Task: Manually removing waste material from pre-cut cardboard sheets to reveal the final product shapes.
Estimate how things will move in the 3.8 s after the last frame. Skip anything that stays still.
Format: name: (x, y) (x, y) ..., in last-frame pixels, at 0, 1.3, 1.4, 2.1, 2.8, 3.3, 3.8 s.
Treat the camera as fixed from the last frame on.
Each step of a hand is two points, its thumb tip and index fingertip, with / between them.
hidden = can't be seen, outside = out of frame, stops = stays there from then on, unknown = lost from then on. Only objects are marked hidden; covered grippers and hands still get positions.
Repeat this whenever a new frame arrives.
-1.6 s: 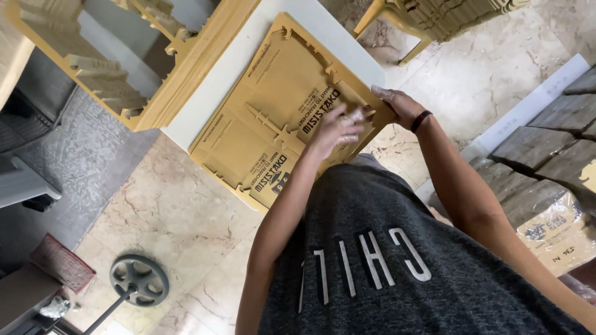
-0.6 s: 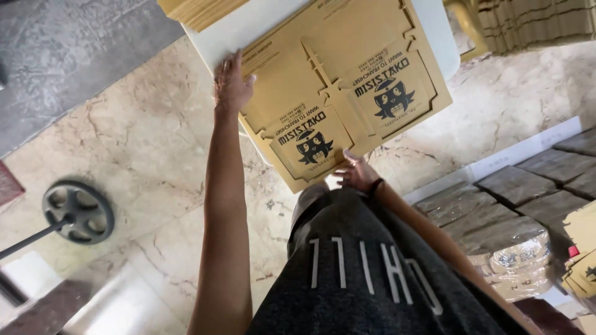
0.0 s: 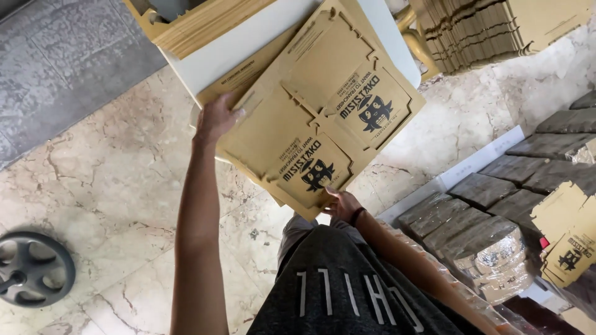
die-cut printed cardboard sheets: (319, 116) (329, 162) (335, 140) (328, 106) (293, 106) (293, 91) (291, 95)
left hand: (243, 110)/(233, 98) (339, 235)/(338, 227) (367, 223)/(360, 205) (298, 173)/(300, 171) (279, 180)/(276, 178) (306, 173)/(301, 164) (387, 104)/(351, 73)
right hand: (324, 187)/(328, 190) (383, 125)/(402, 119) (392, 91)/(390, 82) (316, 139)/(301, 127) (244, 157)/(240, 149) (387, 110)/(393, 111) (390, 117)/(393, 117)

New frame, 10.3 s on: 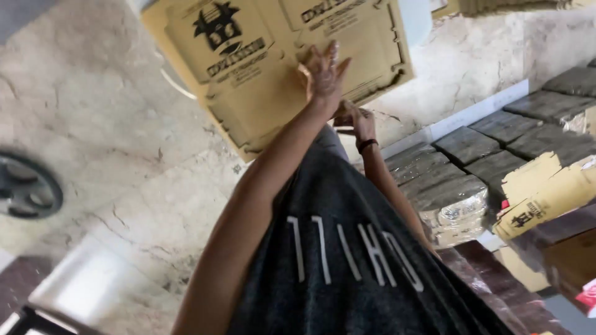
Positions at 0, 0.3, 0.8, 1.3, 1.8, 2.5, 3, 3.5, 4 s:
die-cut printed cardboard sheets: (279, 51) (275, 48) (274, 49) (278, 50) (281, 49) (283, 47) (276, 33) (272, 39) (286, 45)
left hand: (331, 83)/(350, 59) (314, 80)/(345, 53) (317, 76)/(348, 46) (310, 59)/(355, 51) (322, 74)/(357, 50) (315, 70)/(356, 50) (356, 93)/(353, 59) (411, 11)/(385, 14) (376, 21)/(372, 32)
right hand: (342, 104)/(338, 111) (324, 107)/(326, 120) (325, 101)/(321, 106) (323, 95)/(333, 108) (326, 96)/(337, 113) (328, 97)/(331, 113) (415, 39)/(408, 42) (392, 54)/(396, 47) (440, 41)/(421, 54)

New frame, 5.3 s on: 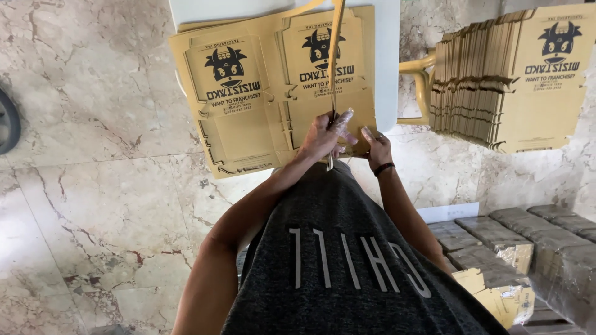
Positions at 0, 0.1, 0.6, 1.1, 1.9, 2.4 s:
die-cut printed cardboard sheets: (270, 93) (268, 91) (260, 97) (265, 95) (261, 84) (261, 84)
bunch of cardboard box cutouts: (335, 86) (335, 85) (376, 85) (455, 109) (274, 100) (285, 95)
left hand: (351, 112)/(347, 128) (351, 111)/(347, 128) (361, 113)/(353, 131) (369, 129)/(355, 99) (218, 103)/(213, 92) (215, 94)/(214, 78)
right hand: (360, 126)/(362, 127) (363, 127)/(365, 129) (403, 127)/(408, 123) (501, 146)/(507, 155) (345, 110)/(351, 94) (363, 102)/(364, 90)

